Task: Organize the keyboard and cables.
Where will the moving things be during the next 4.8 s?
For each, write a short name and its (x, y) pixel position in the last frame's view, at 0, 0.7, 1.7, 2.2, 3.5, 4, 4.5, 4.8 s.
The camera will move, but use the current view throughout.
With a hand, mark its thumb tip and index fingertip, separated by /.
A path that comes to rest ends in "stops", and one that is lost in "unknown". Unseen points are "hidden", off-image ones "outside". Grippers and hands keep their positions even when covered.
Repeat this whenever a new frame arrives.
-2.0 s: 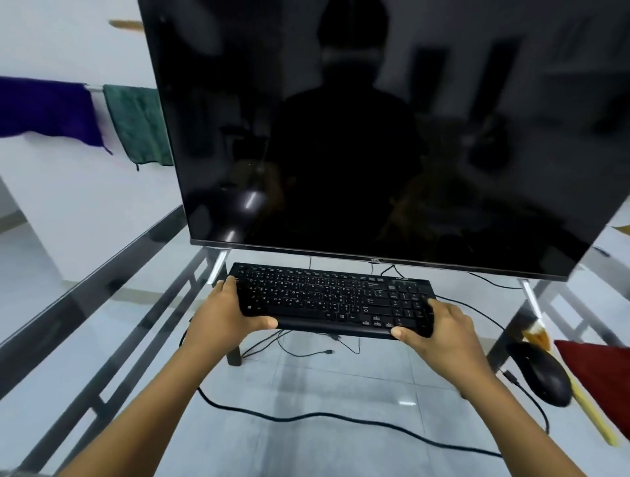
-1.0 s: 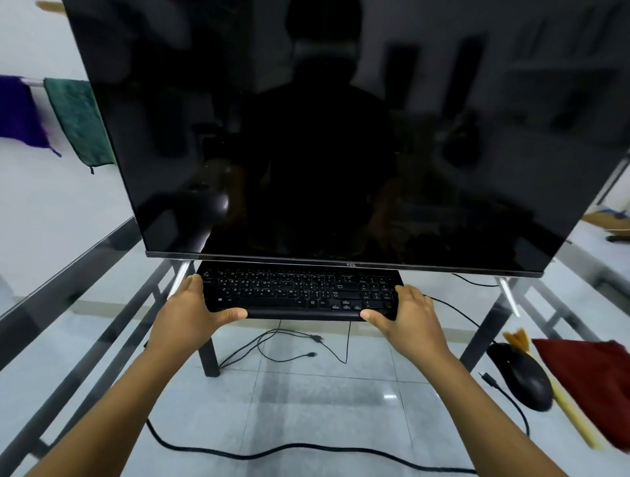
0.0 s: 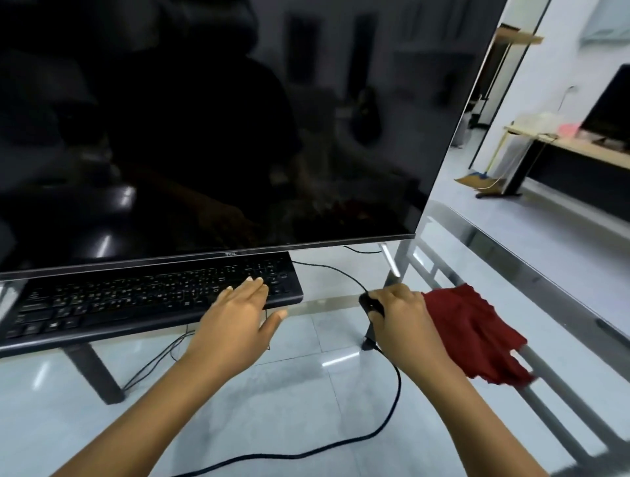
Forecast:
black computer mouse: (374, 308) (361, 263) (369, 275) stops
thick black cable: (300, 455) (300, 455) (196, 461) outside (72, 121) hidden hidden hidden
left hand: (286, 305)/(270, 275) (272, 309)/(260, 277) outside outside (117, 71)/(130, 104) outside (138, 87)/(212, 171) outside/(37, 6)
right hand: (380, 311)/(369, 296) (364, 260)/(362, 254) (127, 381)/(121, 358) (47, 345)/(71, 307) (188, 153)/(174, 172) (204, 124)/(182, 147) (178, 80)/(182, 103) (204, 174)/(182, 194)

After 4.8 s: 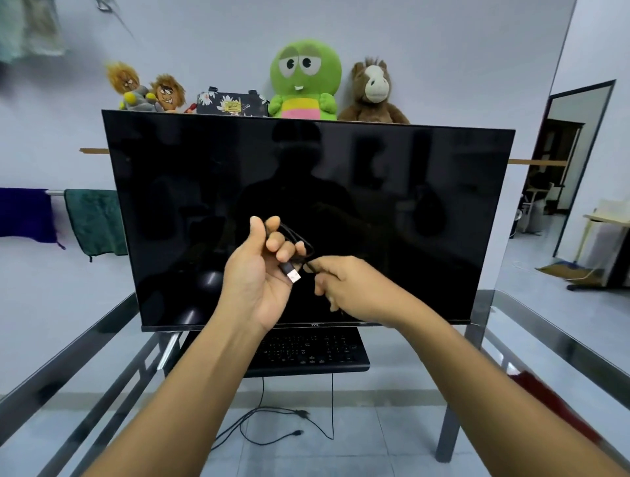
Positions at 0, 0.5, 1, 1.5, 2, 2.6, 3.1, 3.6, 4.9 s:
thick black cable: (300, 251) (321, 246) (330, 285) (343, 302) (328, 292) (334, 289) (368, 310) (400, 363) (390, 348)
left hand: (260, 215)/(284, 221) (314, 236)/(323, 251) (310, 248)/(323, 281) (328, 252)/(335, 289) (318, 247)/(314, 280) (325, 248)/(332, 280) (355, 288)/(364, 301) (392, 345)/(383, 345) (394, 356)/(380, 331)
right hand: (321, 273)/(309, 283) (318, 264)/(314, 280) (320, 260)/(320, 232) (331, 261)/(324, 268) (347, 274)/(333, 274) (345, 276)/(338, 269) (378, 305)/(372, 306) (414, 347)/(411, 346) (400, 348)/(403, 347)

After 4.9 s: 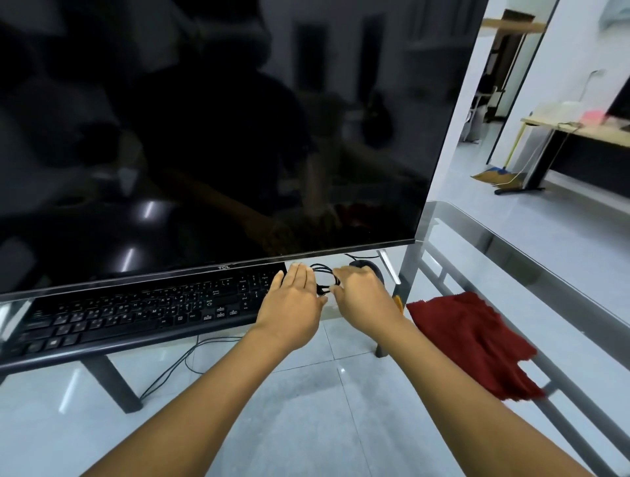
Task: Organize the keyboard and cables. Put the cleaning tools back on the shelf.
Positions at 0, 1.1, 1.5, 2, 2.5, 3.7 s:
yellow-handled brush: (399, 305) (427, 305) outside outside outside outside
dark red cloth: (474, 342) (471, 298) (580, 61) outside outside outside
left hand: (325, 292)/(310, 263) (428, 289)/(419, 299) outside/(554, 12) outside outside/(383, 6) outside
right hand: (333, 281)/(338, 278) (463, 258)/(468, 264) (551, 53)/(557, 56) outside outside outside

